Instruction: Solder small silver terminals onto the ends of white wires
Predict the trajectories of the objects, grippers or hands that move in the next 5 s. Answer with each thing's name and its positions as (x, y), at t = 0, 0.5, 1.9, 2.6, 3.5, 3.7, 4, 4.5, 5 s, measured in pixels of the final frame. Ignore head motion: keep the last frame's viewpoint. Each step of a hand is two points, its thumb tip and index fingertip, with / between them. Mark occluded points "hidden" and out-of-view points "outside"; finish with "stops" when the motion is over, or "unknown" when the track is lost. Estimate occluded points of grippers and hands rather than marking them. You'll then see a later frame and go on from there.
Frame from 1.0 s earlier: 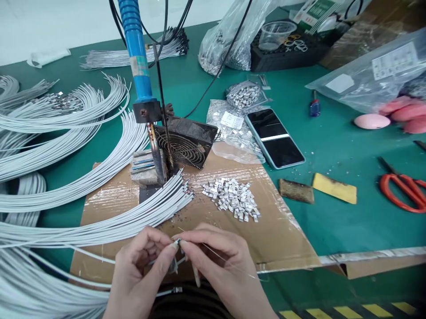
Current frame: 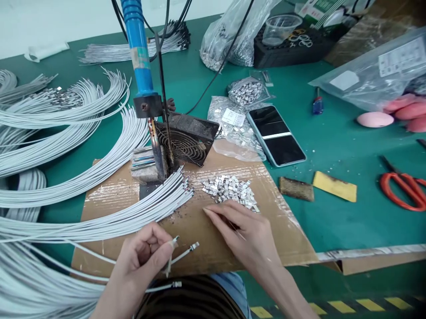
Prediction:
white wire: (157, 253) (158, 256) (155, 260) (152, 269) (154, 259) (155, 262) (159, 265) (158, 268) (152, 257)
red-handled scissors: (402, 185) (402, 185) (280, 286) (210, 284) (392, 198) stops
thin solder wire: (246, 241) (221, 257) hidden hidden hidden (249, 280) (234, 275) (230, 271) hidden
left hand: (175, 237)/(168, 256) (182, 240)/(173, 260) (178, 241)/(180, 253) (181, 253)/(179, 258) (177, 242)/(169, 260) (177, 246)/(171, 265) (178, 254)/(180, 272) (182, 254)/(181, 275) (166, 240)/(167, 261)
right hand: (212, 209)/(207, 213) (184, 243)/(171, 242) (246, 247)/(282, 268) (215, 270)/(229, 280) unknown

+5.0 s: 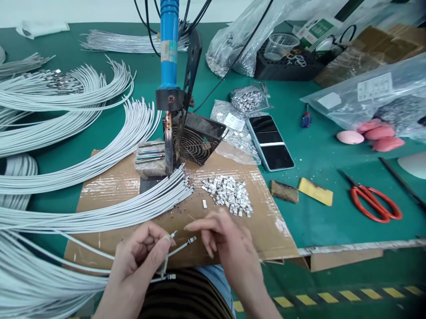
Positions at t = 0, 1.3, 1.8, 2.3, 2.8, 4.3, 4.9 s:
white wire: (156, 248) (157, 254) (155, 258) (157, 257) (156, 250) (157, 237) (157, 241)
thin solder wire: hidden (214, 251) (217, 250) (226, 256) (212, 247) (236, 237) (219, 240)
small silver terminal: (204, 204) (204, 204) (204, 204) (204, 204) (204, 204) (195, 217) (180, 230)
left hand: (171, 232)/(168, 253) (176, 237)/(167, 258) (180, 241)/(168, 262) (178, 239)/(173, 259) (180, 234)/(171, 242) (179, 223)/(171, 229) (180, 224)/(174, 231)
right hand: (217, 209)/(187, 228) (176, 241)/(169, 238) (179, 248)/(173, 255) (183, 237)/(176, 252) (187, 229)/(181, 241) (195, 217)/(193, 218) (179, 223)/(176, 232)

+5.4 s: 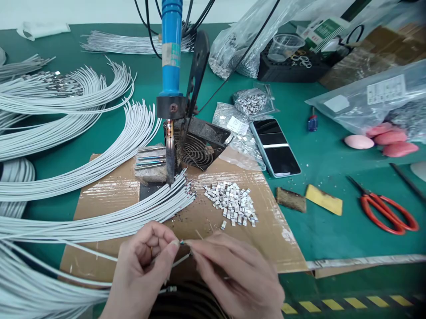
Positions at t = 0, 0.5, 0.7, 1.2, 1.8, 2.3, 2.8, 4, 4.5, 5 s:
white wire: (160, 256) (158, 250) (159, 250) (160, 247) (162, 242) (155, 223) (151, 212) (149, 204) stops
thin solder wire: (223, 261) (235, 247) (232, 249) (232, 251) (230, 254) (218, 237) (214, 226) (216, 214) stops
small silver terminal: (184, 242) (192, 235) (187, 235) (186, 237) (192, 231) (181, 209) (174, 196) (172, 187) stops
left hand: (186, 237)/(173, 247) (182, 239)/(175, 243) (184, 240)/(177, 245) (184, 239)/(178, 246) (183, 232)/(179, 241) (175, 214)/(171, 221) (171, 201)/(167, 208) (165, 190)/(167, 195) stops
right hand: (200, 249)/(188, 246) (193, 230)/(191, 230) (189, 232)/(184, 231) (188, 235)/(181, 230) (202, 226)/(186, 220) (208, 214)/(208, 233) (190, 205)/(194, 223) (186, 194)/(191, 205) stops

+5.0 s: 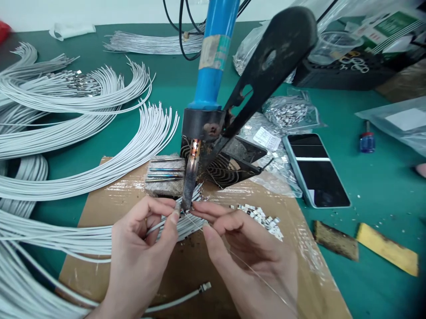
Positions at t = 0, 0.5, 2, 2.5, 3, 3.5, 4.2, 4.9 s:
right hand: (203, 222)/(209, 243) (203, 221)/(208, 243) (201, 221)/(206, 240) (200, 220)/(206, 238) (201, 220)/(206, 238) (200, 221)/(203, 242) (200, 221)/(202, 238) (200, 221)/(200, 240)

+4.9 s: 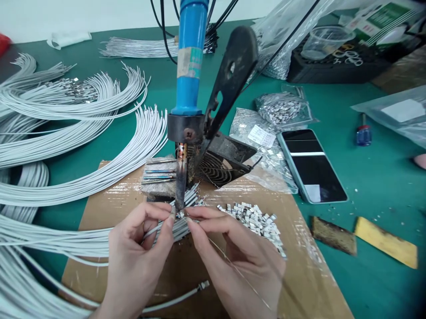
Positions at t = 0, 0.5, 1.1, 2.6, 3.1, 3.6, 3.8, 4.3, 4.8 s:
white wire: (154, 230) (157, 239) (160, 290) (181, 271) stops
white wire: hidden hidden hidden (134, 243) outside (173, 293) (173, 294) (171, 305) (172, 304)
thin solder wire: (230, 262) (242, 263) (239, 283) (306, 318) (297, 317) (253, 304) (250, 309) (255, 317) outside
small silver terminal: (181, 214) (184, 220) (187, 252) (201, 240) stops
small silver terminal: hidden hidden hidden (242, 259) (241, 256) (204, 276) (200, 285) (202, 303) (206, 305)
left hand: (171, 215)/(174, 224) (176, 221)/(176, 231) (179, 263)/(179, 267) (136, 249)/(145, 252) outside (196, 276)/(186, 287) (199, 282)/(186, 295) (205, 298)/(186, 307) (206, 296)/(189, 310)
right hand: (193, 220)/(192, 238) (208, 213)/(201, 220) (194, 240)/(197, 267) (252, 254)/(245, 256) (242, 255)/(244, 264) (202, 272)/(195, 275) (197, 277)/(187, 277) (197, 294)/(192, 297) (202, 297)/(193, 311)

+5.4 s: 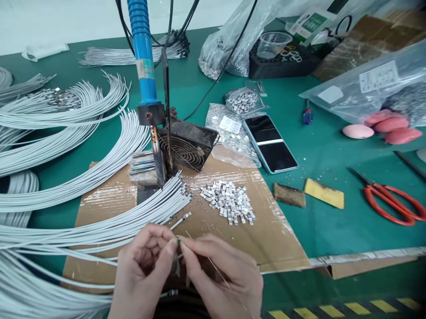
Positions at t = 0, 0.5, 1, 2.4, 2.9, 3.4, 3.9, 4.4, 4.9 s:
white wire: (158, 254) (160, 252) (160, 251) (157, 246) (153, 260) (151, 263) stops
red-handled scissors: (387, 198) (387, 198) (387, 198) (389, 197) (238, 285) (201, 285) (295, 231) (359, 188) (359, 188)
thin solder wire: (216, 270) (228, 260) (224, 244) hidden hidden hidden hidden hidden (221, 276)
small silver terminal: (179, 241) (184, 235) (183, 236) (205, 216) stops
left hand: (186, 236)/(174, 245) (185, 239)/(177, 244) (182, 237)/(178, 245) (185, 239)/(170, 240) (182, 238)/(174, 249) (183, 246)/(174, 254) (178, 241)/(170, 251) (180, 247)/(167, 254) (180, 252)/(166, 260)
right hand: (182, 245)/(173, 245) (189, 233)/(180, 234) (184, 237)/(178, 238) (403, 188)/(410, 184) (207, 256)/(240, 276) (190, 263)/(218, 280) (263, 201)/(281, 227) (259, 210)/(246, 227) (178, 248)/(163, 249)

